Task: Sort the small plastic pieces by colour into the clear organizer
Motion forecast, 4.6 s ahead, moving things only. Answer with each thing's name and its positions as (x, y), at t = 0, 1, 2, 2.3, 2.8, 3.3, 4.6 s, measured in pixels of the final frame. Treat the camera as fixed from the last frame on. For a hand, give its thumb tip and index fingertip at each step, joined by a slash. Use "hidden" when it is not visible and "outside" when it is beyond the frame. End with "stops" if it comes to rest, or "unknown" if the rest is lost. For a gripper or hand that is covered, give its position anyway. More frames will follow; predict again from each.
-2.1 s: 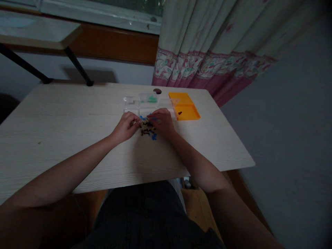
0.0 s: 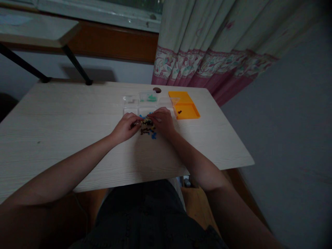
small tweezers: (155, 118) (157, 115) (157, 114) (157, 115) (160, 114) (162, 113) (155, 118)
left hand: (141, 125)/(144, 121) (146, 136)/(149, 134) (146, 137)/(143, 133) (146, 136)/(144, 133) (145, 135)/(142, 131) (145, 134)/(142, 131) (138, 120)/(137, 123)
right hand: (148, 117)/(147, 117) (151, 113)/(151, 114) (151, 113)/(151, 114) (151, 113)/(151, 114) (153, 111)/(154, 112) (157, 110)/(157, 111) (148, 117)/(147, 115)

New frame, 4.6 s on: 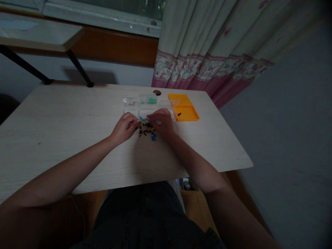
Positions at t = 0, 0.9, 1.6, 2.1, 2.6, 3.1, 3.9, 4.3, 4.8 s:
small tweezers: (155, 120) (146, 125) (153, 120) (157, 117) (157, 117) (159, 116) stops
small blue plastic piece: (139, 121) (140, 123) (146, 119) (150, 116) (150, 116) (151, 116) hidden hidden hidden
left hand: (138, 121)/(137, 125) (139, 122)/(137, 127) (140, 125)/(141, 127) (144, 135)/(151, 130) (144, 136)/(149, 132) (145, 138)/(146, 135) (145, 137)/(145, 136) (145, 140)/(145, 137) (146, 136)/(145, 134)
right hand: (148, 119)/(147, 117) (141, 127)/(139, 126) (148, 119)/(146, 119) (151, 115)/(150, 116) (151, 114)/(150, 116) (152, 114)/(152, 114) (155, 112)/(156, 114) stops

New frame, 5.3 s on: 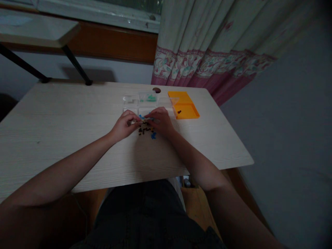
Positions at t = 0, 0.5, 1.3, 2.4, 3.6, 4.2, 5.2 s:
small tweezers: (150, 118) (148, 122) (155, 118) (160, 113) (159, 112) (160, 112) (156, 116)
small blue plastic piece: (142, 120) (142, 121) (147, 115) (152, 112) hidden hidden hidden
left hand: (141, 123)/(140, 122) (141, 123)/(140, 122) (140, 123)/(142, 121) (147, 141)/(157, 133) (148, 137)/(148, 134) (148, 134)/(147, 134) (138, 119)/(139, 120)
right hand: (145, 120)/(145, 117) (144, 124)/(142, 121) (146, 118)/(146, 118) (153, 111)/(153, 112) (152, 111)/(153, 111) (154, 110)/(155, 111) (150, 115)/(150, 113)

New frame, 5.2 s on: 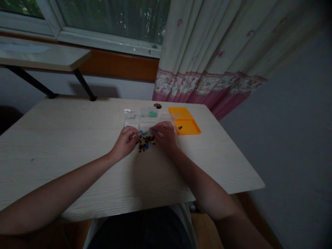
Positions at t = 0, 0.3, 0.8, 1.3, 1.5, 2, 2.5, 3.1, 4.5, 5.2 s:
small tweezers: (158, 132) (150, 137) (149, 137) (152, 137) (158, 133) (163, 128) (162, 128) (163, 129) stops
small blue plastic piece: (140, 134) (141, 134) (142, 135) (146, 133) (150, 129) (156, 126) hidden hidden hidden hidden
left hand: (139, 135)/(140, 136) (139, 134)/(139, 136) (140, 136)/(140, 137) (140, 135)/(141, 136) (140, 136)/(142, 135) (142, 141)/(145, 138) (147, 151)/(146, 146) (144, 148)/(147, 146) (147, 150)/(146, 149) (143, 139)/(143, 141)
right hand: (152, 131)/(151, 129) (145, 139)/(144, 135) (145, 138)/(143, 136) (148, 136)/(145, 135) (152, 131)/(150, 131) (158, 126)/(157, 125) (158, 126)/(157, 126) (157, 126)/(157, 126) (155, 126)/(156, 128) (155, 127)/(155, 129)

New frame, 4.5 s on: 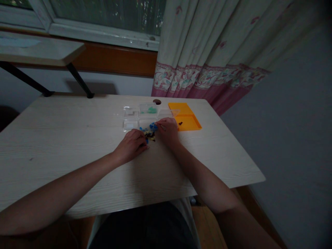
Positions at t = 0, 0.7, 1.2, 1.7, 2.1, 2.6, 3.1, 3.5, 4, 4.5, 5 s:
small tweezers: (161, 126) (161, 127) (149, 137) (149, 136) (158, 130) (159, 129) (160, 128) stops
small blue plastic piece: hidden (143, 135) (142, 134) (142, 134) (149, 126) (150, 125) (151, 125) hidden hidden hidden hidden
left hand: (147, 147)/(146, 146) (142, 136)/(143, 139) (141, 134)/(142, 138) (139, 133)/(141, 136) (145, 142)/(143, 139) (144, 146)/(144, 142) (144, 145)/(143, 143) (146, 143)/(143, 141) (145, 141)/(144, 141) stops
right hand: (155, 123)/(155, 124) (155, 124)/(154, 125) (145, 139)/(143, 135) (146, 137)/(143, 136) (152, 128)/(149, 128) (152, 127)/(150, 126) (153, 126)/(151, 125) (155, 125)/(154, 125) stops

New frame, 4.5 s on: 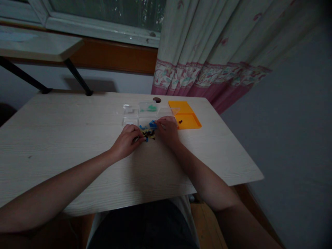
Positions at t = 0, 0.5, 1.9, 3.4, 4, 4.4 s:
small tweezers: (161, 125) (161, 125) (150, 134) hidden (158, 128) (157, 128)
left hand: (144, 139)/(143, 139) (144, 138)/(143, 138) (140, 132)/(142, 134) (145, 144)/(145, 141) stops
right hand: (155, 122)/(156, 124) (156, 121)/(155, 124) (146, 134)/(145, 133) unknown

